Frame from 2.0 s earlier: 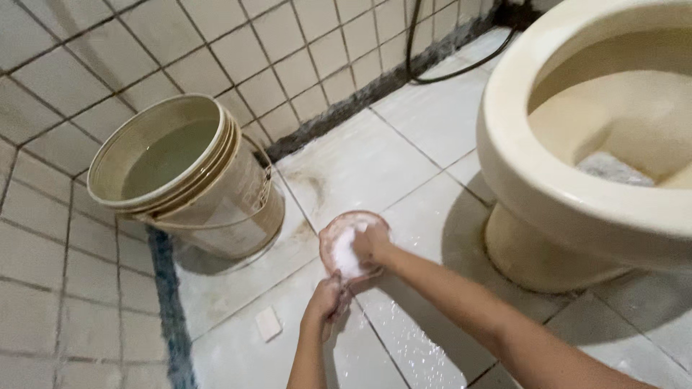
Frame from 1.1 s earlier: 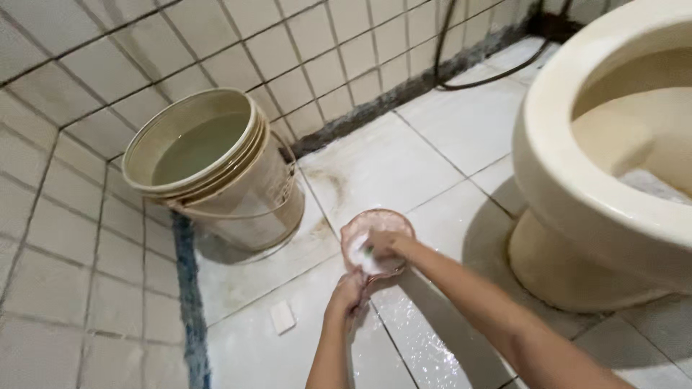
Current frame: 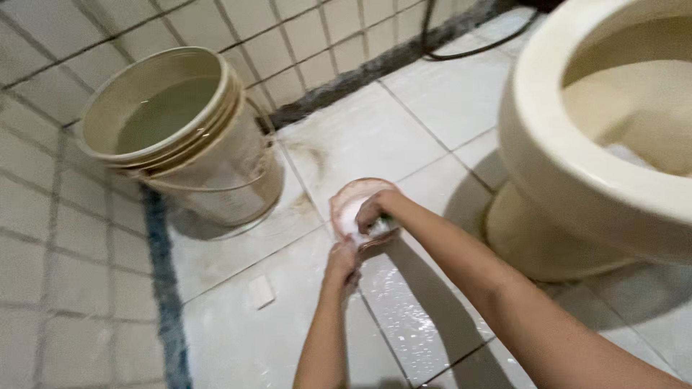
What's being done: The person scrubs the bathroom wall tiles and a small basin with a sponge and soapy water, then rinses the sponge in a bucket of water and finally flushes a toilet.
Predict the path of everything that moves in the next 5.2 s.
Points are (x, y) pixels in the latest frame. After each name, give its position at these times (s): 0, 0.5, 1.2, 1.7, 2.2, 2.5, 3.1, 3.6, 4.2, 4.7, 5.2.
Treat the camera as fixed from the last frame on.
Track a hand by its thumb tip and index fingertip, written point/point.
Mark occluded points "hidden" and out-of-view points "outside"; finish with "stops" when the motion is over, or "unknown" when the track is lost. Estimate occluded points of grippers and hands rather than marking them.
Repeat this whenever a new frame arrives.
pink plastic water dipper: (363, 213) (368, 215) (371, 208) (361, 207) (377, 206) (381, 207) (395, 207) (410, 216) (419, 189) (416, 165) (401, 191)
green and white scrub brush: (381, 225) (357, 234) (362, 207) (364, 190) (397, 202) (407, 208) (403, 204) (431, 223) (451, 180) (441, 163) (405, 166)
left hand: (348, 236)/(358, 257) (352, 245)/(356, 245) (353, 233)/(361, 248) (353, 232)/(360, 252) (360, 226)/(366, 251) (362, 222)/(365, 250) (367, 226)/(360, 226) (408, 250)/(410, 247) (413, 165)/(412, 173) (398, 139)/(404, 158) (389, 146)/(391, 161)
right hand: (378, 237)/(378, 226) (377, 230)/(373, 220) (373, 224)/(368, 213) (379, 220)/(371, 209) (387, 226)/(384, 220) (395, 228)/(394, 221) (417, 228)/(404, 199) (432, 236)/(434, 202) (436, 188)/(456, 154) (429, 162)/(446, 139) (400, 170)/(394, 143)

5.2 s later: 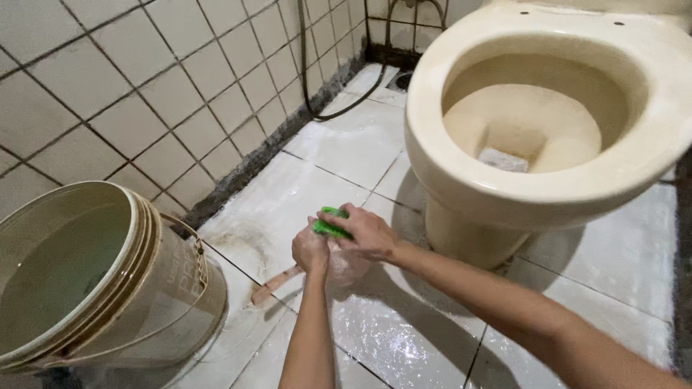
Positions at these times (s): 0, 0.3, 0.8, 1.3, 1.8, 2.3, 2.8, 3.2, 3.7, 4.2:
pink plastic water dipper: (343, 257) (346, 261) (330, 208) (343, 233) (327, 242) (305, 269) (281, 220) stops
green and white scrub brush: (333, 224) (340, 225) (370, 218) (357, 184) (378, 262) (367, 228) stops
left hand: (315, 218)/(322, 229) (319, 221)/(325, 236) (311, 209)/(321, 220) (315, 218)/(327, 236) (358, 238)/(349, 239) (300, 221)/(291, 223) outside outside outside outside
right hand: (337, 241)/(321, 215) (343, 241)/(326, 217) (366, 217)/(382, 200) (351, 194)/(359, 162) (379, 252)/(383, 247) (308, 222)/(305, 197) (13, 149)/(4, 107) outside unknown

